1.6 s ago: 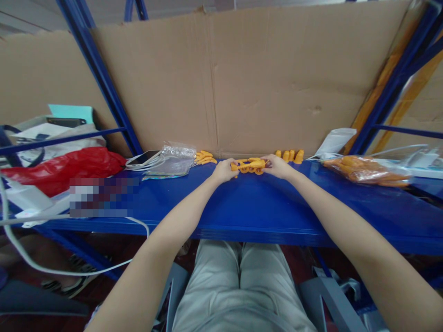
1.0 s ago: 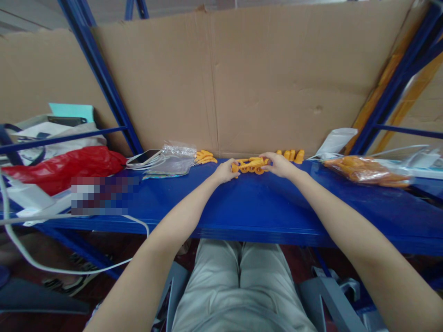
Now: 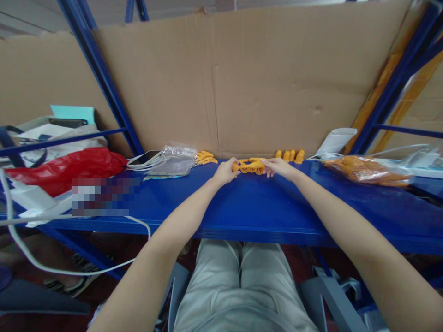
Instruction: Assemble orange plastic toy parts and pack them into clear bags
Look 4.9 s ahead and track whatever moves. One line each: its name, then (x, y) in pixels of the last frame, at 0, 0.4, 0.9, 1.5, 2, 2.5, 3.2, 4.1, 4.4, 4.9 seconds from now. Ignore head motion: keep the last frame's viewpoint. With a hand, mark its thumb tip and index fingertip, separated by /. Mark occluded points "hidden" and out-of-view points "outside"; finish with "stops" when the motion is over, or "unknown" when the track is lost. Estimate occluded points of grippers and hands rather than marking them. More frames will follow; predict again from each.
right hand: (257, 158)/(260, 169) (258, 162)/(258, 157) (259, 156)/(262, 168) (258, 160)/(260, 166) (258, 159)/(259, 163) (258, 155)/(263, 169) (259, 154)/(261, 170) (260, 159)/(263, 166) (259, 170)/(259, 164) (258, 167)/(260, 167)

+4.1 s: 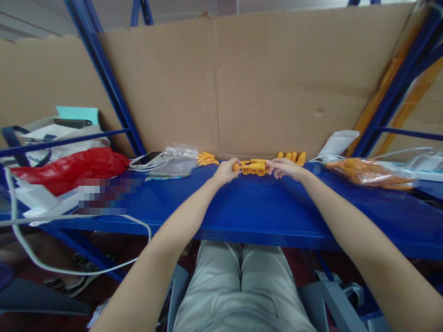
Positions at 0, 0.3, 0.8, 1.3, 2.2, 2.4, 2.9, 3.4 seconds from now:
orange T-shaped toy part: (236, 167) (237, 167) (237, 167) (237, 167) (241, 171) (236, 173) (243, 174) (234, 167)
left hand: (239, 172)/(239, 165) (239, 172)/(240, 165) (238, 172)/(239, 165) (238, 172)/(240, 165) (227, 171)/(233, 165) (222, 172)/(229, 169) (245, 172)/(244, 172) (230, 170)/(233, 164)
right hand: (262, 161)/(265, 167) (261, 172)/(261, 166) (259, 168)/(261, 169) (259, 163)/(267, 172) (273, 173)/(273, 170) stops

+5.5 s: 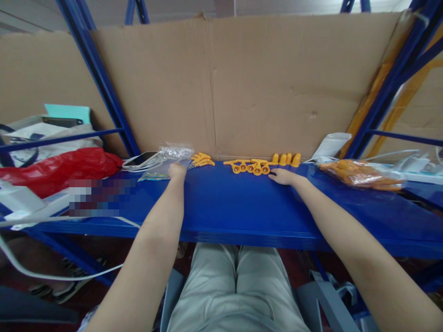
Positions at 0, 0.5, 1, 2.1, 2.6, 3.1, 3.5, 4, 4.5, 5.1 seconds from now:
clear plastic bag with printed header: hidden (215, 163) (205, 172) (196, 178) (203, 171) (224, 172) (219, 174) stops
orange T-shaped toy part: (264, 167) (264, 167) (264, 167) (266, 164) (271, 165) (276, 160) (277, 148) (257, 153) (255, 157) (255, 157)
right hand: (268, 175)/(268, 172) (269, 175)/(268, 173) (269, 175)/(267, 172) (269, 168)/(270, 166) (274, 171)/(278, 166) (282, 163)/(285, 162) (282, 155)/(284, 150) (265, 158)/(264, 151) (262, 162)/(260, 154) (262, 162)/(260, 154)

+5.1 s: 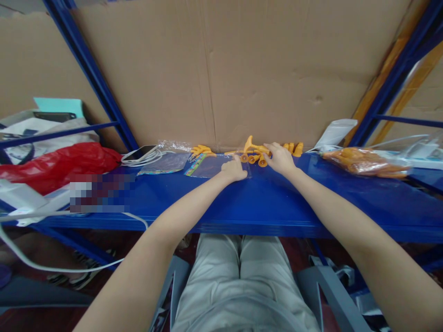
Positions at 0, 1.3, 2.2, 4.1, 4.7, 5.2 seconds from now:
orange T-shaped toy part: (256, 148) (253, 153) (250, 159) (221, 174) (224, 174) (217, 173)
left hand: (245, 172)/(235, 156) (236, 170)/(235, 173) (237, 161)/(238, 165) unknown
right hand: (264, 152)/(261, 145) (257, 152)/(253, 147) (250, 159)/(247, 155) (226, 176)/(220, 169) (229, 171)/(225, 166) (233, 177)/(229, 173)

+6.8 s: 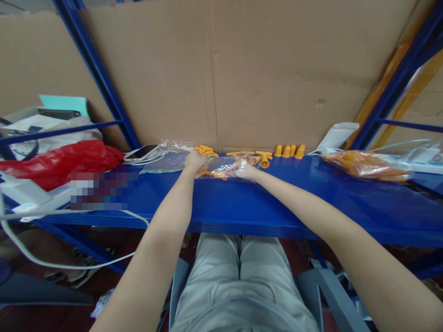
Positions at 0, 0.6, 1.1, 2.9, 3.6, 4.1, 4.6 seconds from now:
orange T-shaped toy part: (264, 160) (264, 160) (264, 160) (267, 160) (270, 158) (269, 141) (251, 165)
left hand: (205, 156)/(205, 160) (222, 154)/(220, 154) (223, 155)/(222, 153) (222, 157)/(218, 157) (223, 158)/(218, 156) unknown
right hand: (224, 173)/(224, 174) (223, 176)/(228, 177) (223, 178)/(226, 177) (264, 166)/(263, 162) (272, 163)/(275, 157) (279, 134)/(277, 136) (253, 162)/(258, 158)

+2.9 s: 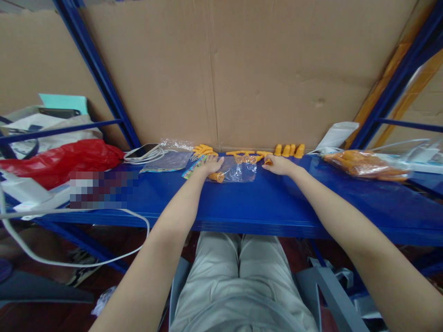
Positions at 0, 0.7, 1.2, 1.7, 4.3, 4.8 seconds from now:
orange T-shaped toy part: (267, 160) (270, 157) (268, 141) (251, 164) (228, 166) (227, 166)
right hand: (263, 165)/(263, 161) (272, 162)/(275, 156) (279, 133)/(277, 136) (253, 161)/(258, 158) (238, 171)/(239, 168) (234, 170)/(237, 163)

